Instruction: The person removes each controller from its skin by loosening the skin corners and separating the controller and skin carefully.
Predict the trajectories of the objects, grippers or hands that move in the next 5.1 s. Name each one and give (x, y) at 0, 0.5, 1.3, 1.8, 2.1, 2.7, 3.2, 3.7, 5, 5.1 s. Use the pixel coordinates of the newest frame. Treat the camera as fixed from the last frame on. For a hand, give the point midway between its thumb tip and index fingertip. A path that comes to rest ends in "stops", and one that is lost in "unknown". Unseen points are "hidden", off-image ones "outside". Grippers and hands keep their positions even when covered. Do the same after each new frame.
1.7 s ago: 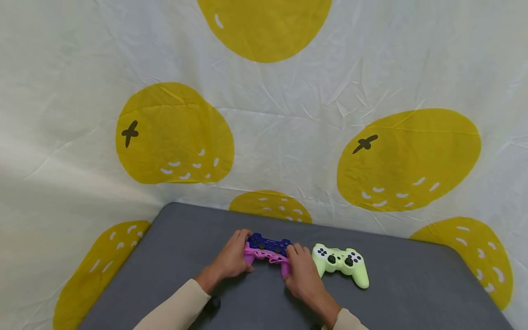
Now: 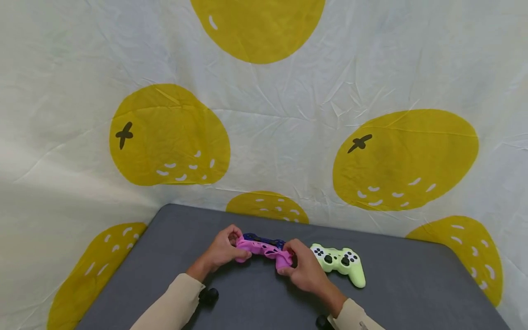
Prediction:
pink silicone controller skin: (262, 249) (264, 251) (263, 254) (263, 257) (263, 258) (263, 261) (264, 263) (262, 266) (267, 259) (268, 258)
dark blue game controller: (264, 241) (265, 242) (265, 245) (265, 247) (265, 247) (266, 249) (267, 250) (268, 249) stops
left hand: (251, 249) (252, 248) (251, 251) (251, 253) (251, 255) (252, 255) (253, 258) (251, 259) (262, 256) (261, 255)
right hand: (285, 263) (288, 265) (285, 270) (287, 269) (288, 269) (287, 270) (290, 270) (287, 274) (288, 257) (289, 255)

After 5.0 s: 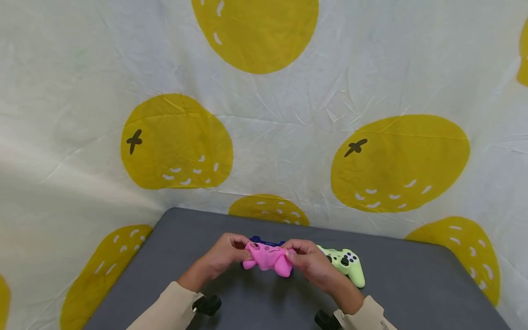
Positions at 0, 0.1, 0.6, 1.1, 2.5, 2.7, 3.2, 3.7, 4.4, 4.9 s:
pink silicone controller skin: (267, 258) (268, 256) (274, 259) (271, 270) (273, 276) (273, 273) (269, 272) (266, 277) (264, 281) (264, 284)
left hand: (262, 255) (262, 254) (264, 250) (265, 247) (261, 261) (260, 259) (255, 258) (252, 262) (250, 268) (250, 271)
right hand: (287, 255) (288, 253) (295, 252) (295, 253) (293, 269) (295, 269) (294, 270) (292, 275) (292, 281) (292, 285)

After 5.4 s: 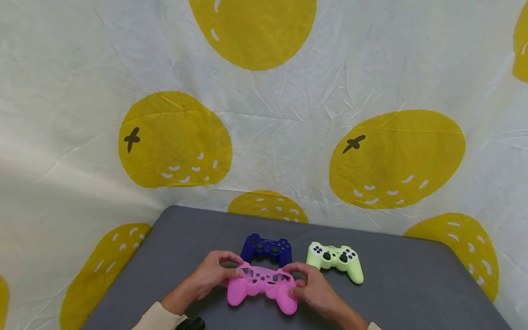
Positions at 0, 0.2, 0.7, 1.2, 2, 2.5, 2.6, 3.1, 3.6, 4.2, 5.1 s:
left hand: (249, 271) (248, 271) (247, 274) (247, 276) (246, 276) (250, 275) (251, 276) (250, 269) (262, 256) (289, 254) (324, 254)
right hand: (290, 285) (290, 285) (289, 288) (289, 289) (289, 291) (289, 290) (289, 290) (295, 284) (299, 272) (309, 265) (331, 258)

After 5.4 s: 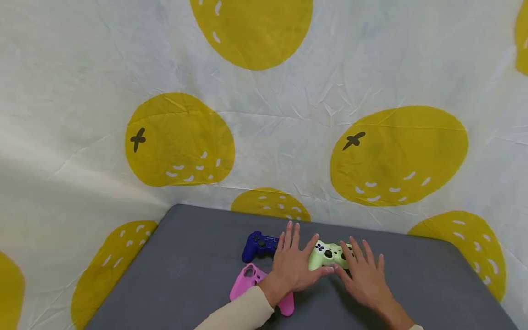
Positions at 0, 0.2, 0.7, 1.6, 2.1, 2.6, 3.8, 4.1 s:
right hand: (341, 255) (344, 254) (353, 250) (360, 250) (361, 254) (365, 253) stops

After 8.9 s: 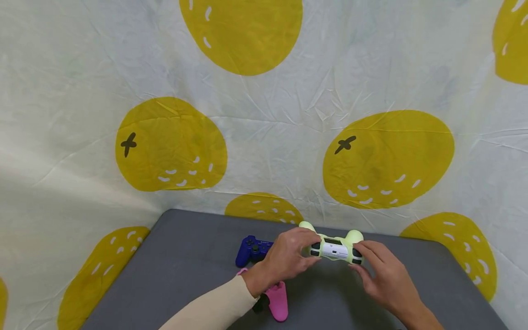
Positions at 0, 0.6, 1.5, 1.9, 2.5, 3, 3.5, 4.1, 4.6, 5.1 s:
white controller in light green skin: (334, 247) (334, 247) (336, 247) (333, 250) (330, 253) (330, 258) (329, 261) stops
left hand: (328, 252) (326, 253) (326, 252) (324, 254) (321, 258) (320, 264) (318, 270) (317, 274) (317, 272) (315, 267)
right hand: (360, 259) (360, 260) (362, 263) (360, 265) (357, 269) (357, 274) (355, 277) (352, 280) (351, 278) (343, 272)

